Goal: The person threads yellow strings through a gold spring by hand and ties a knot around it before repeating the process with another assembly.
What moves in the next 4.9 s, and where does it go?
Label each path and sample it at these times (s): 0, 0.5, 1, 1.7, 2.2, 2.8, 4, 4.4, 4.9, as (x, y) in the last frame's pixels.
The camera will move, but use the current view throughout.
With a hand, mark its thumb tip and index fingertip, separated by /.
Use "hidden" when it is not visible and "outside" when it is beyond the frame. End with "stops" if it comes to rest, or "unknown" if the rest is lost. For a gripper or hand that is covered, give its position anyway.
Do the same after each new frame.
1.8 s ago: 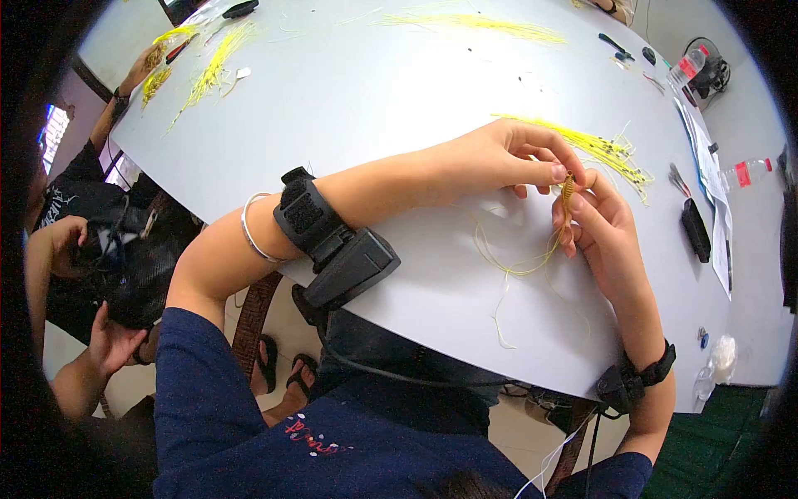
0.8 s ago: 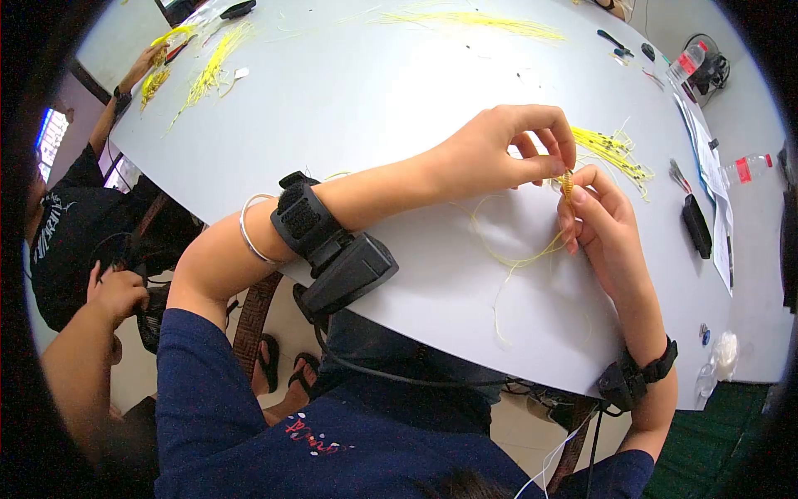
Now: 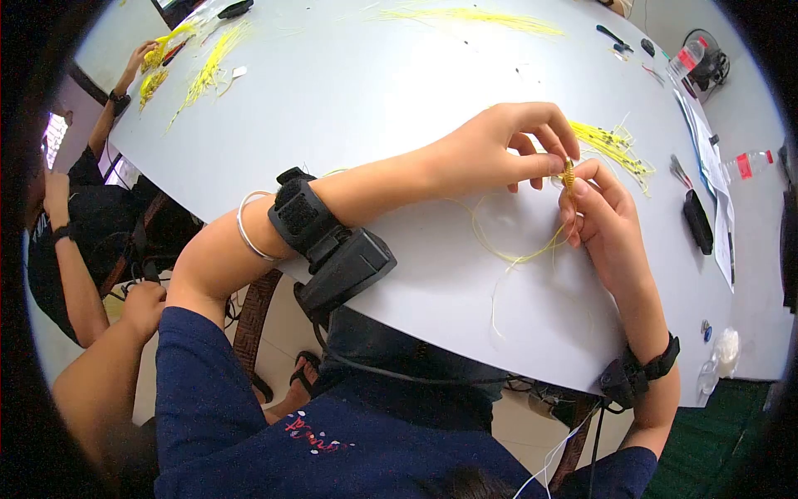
gold spring with yellow strings: (569, 177) (569, 178) (569, 150) (557, 140) (548, 141) (558, 183) (506, 75) (477, 68) (435, 76)
left hand: (565, 170)/(566, 158) (569, 171)/(568, 162) (570, 150)/(568, 146) (556, 138)/(560, 135) (546, 138)/(554, 141) (549, 175)/(562, 177) (510, 63)/(505, 68) (485, 53)/(478, 57) (444, 64)/(441, 62)
right hand: (576, 177)/(570, 185) (575, 177)/(569, 184) (573, 181)/(564, 187) (559, 194)/(547, 204) (562, 200)/(542, 205) (556, 199)/(539, 210) (542, 222)/(536, 235) (534, 240)/(530, 246) (535, 231)/(533, 240)

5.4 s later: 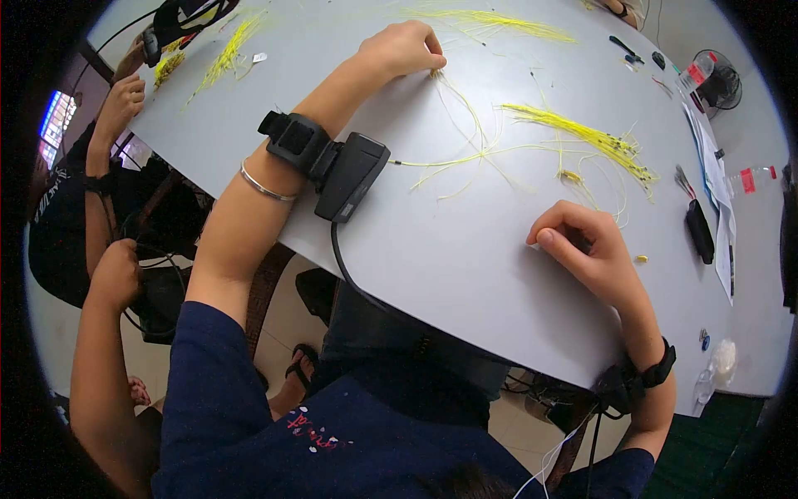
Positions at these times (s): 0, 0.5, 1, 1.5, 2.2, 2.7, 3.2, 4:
gold spring with yellow strings: (570, 177) (570, 177) (570, 186) (564, 196) (562, 197) (562, 191) (528, 100) (425, 54)
left hand: (438, 63)/(433, 56) (422, 37)/(424, 33) (556, 159)/(557, 146) (560, 205)/(558, 185) (560, 188)/(559, 179) (563, 182)/(560, 175) (528, 95)/(528, 91) (421, 47)/(428, 43)
right hand: (543, 235)/(539, 238) (583, 200)/(589, 177) (578, 199)/(583, 191) (567, 202)/(565, 193) (568, 196)/(569, 183) (570, 194)/(572, 184) (567, 203)/(553, 180) (552, 221)/(533, 204)

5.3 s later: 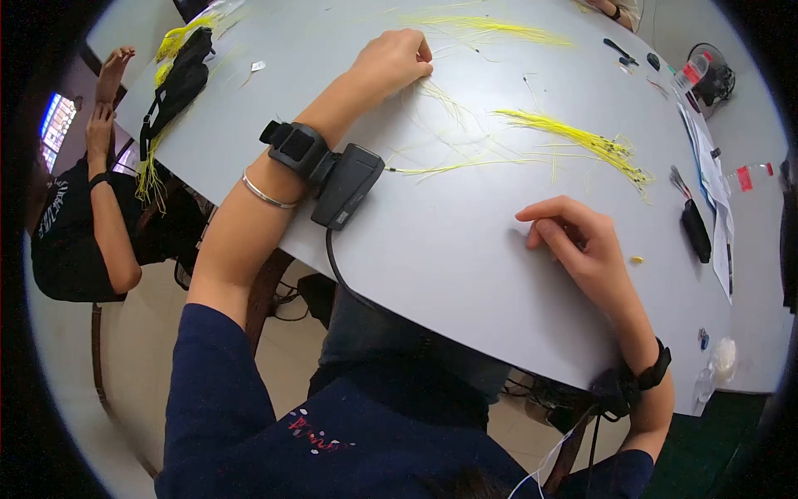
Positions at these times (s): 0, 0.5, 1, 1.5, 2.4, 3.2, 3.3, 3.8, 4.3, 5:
gold spring with yellow strings: hidden (426, 48) (520, 248) (543, 231) stops
gold spring with yellow strings: hidden (430, 51) (516, 254) (556, 273) stops
gold spring: (636, 259) (636, 259) hidden hidden hidden (571, 191) (573, 183) (572, 193) (575, 190) (577, 186)
bundle of yellow strings: (583, 137) (583, 137) (583, 137) (583, 137) (583, 137) (583, 137) (583, 137) (574, 132) (559, 137) (563, 123)
left hand: (427, 67)/(423, 57) (444, 53)/(443, 46) (522, 252)/(541, 237) (554, 190)/(561, 186) (579, 195)/(585, 187) (560, 204)/(565, 187) (562, 200)/(564, 185) (564, 211)/(557, 195) (570, 209)/(562, 194) (571, 205)/(566, 190)
right hand: (545, 226)/(528, 218) (547, 225)/(530, 221) (626, 181)/(611, 171) (627, 182)/(617, 172) (576, 203)/(583, 193) (574, 209)/(573, 195) (589, 197)/(588, 176) (589, 197)/(592, 151) (604, 195)/(610, 155) (603, 197)/(618, 160)

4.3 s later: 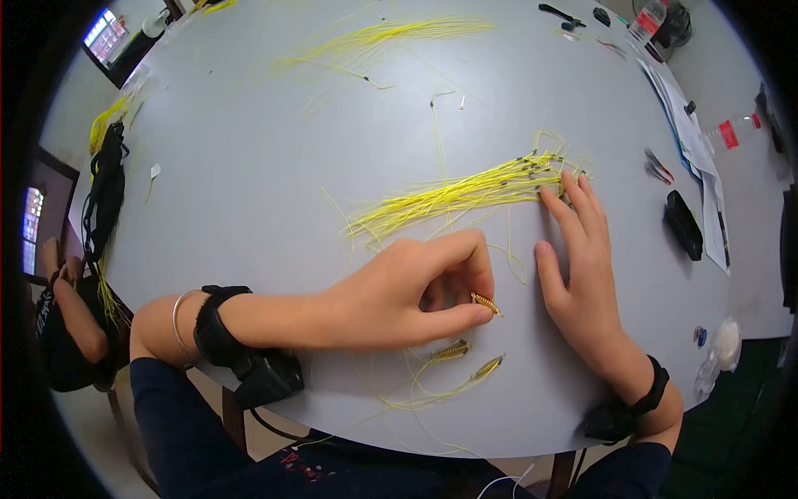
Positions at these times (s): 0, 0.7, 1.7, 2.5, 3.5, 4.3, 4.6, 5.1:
gold spring: (486, 303) (488, 299) (494, 286) (495, 290) (495, 282) (492, 266) (497, 263) (503, 275)
yellow string with dark beads: hidden hidden (515, 306) (503, 318) stops
left hand: (486, 319)/(477, 295) (487, 315)/(481, 289) (481, 298)/(492, 275) (483, 301)/(487, 282) (480, 292)/(480, 273) (485, 287)/(493, 256) (485, 279)/(497, 243) (486, 281)/(506, 255)
right hand: (552, 249)/(557, 193) (551, 252)/(569, 195) (553, 285)/(527, 240) (528, 296)/(503, 227) (544, 285)/(514, 242) (534, 273)/(542, 244) (522, 282)/(527, 269) (521, 288)/(524, 276)

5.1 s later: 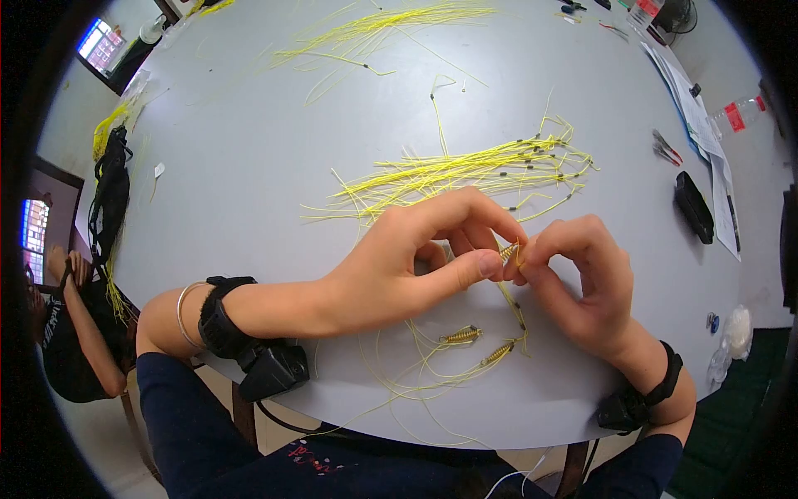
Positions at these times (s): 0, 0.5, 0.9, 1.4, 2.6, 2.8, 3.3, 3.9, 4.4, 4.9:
gold spring: (507, 253) (506, 250) (511, 256) (500, 274) (514, 277) (514, 276) (516, 272) (519, 267) (545, 264) (508, 263)
yellow string with dark beads: (507, 294) (507, 293) (509, 297) (514, 298) (512, 271) (509, 266) (499, 266) (503, 264) (529, 268) (532, 240)
left hand: (490, 261)/(511, 234) (492, 257)/(510, 232) (490, 273)/(505, 228) (493, 285)/(489, 264) (495, 268)/(482, 247) (495, 268)/(486, 239) (494, 283)/(497, 241) (492, 281)/(500, 246) (503, 305)/(498, 297) (504, 307)/(534, 210)
right hand: (528, 268)/(530, 255) (527, 267)/(529, 252) (529, 263)/(531, 246) (522, 271)/(518, 260) (525, 279)/(519, 274) (525, 274)/(520, 273) (516, 278)/(516, 278) (530, 263)/(529, 263) (563, 251)/(567, 227) (529, 281)/(528, 267)

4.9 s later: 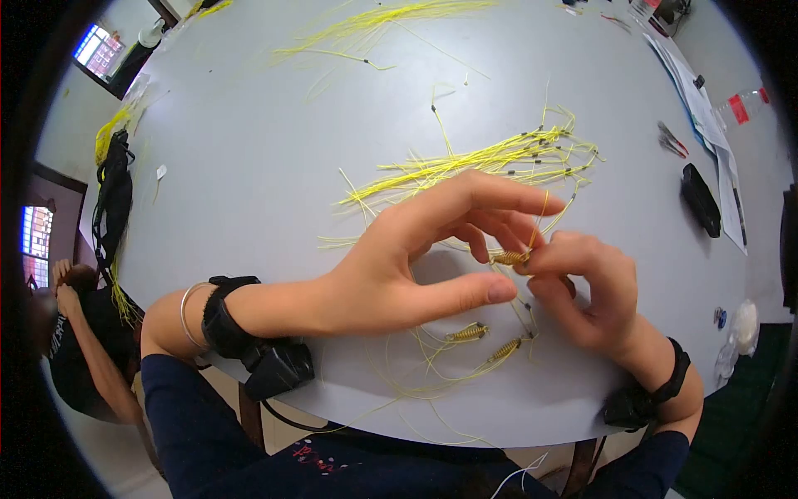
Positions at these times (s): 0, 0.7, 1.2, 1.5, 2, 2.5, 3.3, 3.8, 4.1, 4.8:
gold spring: (510, 258) (462, 275) hidden hidden hidden hidden hidden hidden hidden hidden
yellow string with dark beads: (535, 235) (541, 252) (537, 277) (534, 281) (530, 300) (514, 318) (525, 295) (549, 286) (549, 274) (543, 253)
left hand: (506, 304)/(536, 203) (494, 284)/(513, 252) (498, 319)/(515, 286) (502, 313)/(512, 289) (489, 313)/(494, 316) (489, 324)/(487, 342) (491, 332)/(493, 346) (489, 329)/(495, 346) (491, 324)/(497, 341) (504, 286)/(513, 230)
right hand: (533, 276)/(532, 263) (555, 255)/(565, 244) (549, 263)/(560, 252) (548, 265)/(560, 253) (557, 266)/(568, 250) (515, 304)/(516, 289) (529, 287)/(527, 273) (548, 272)/(544, 255) (609, 188)/(587, 187) (548, 266)/(553, 253)

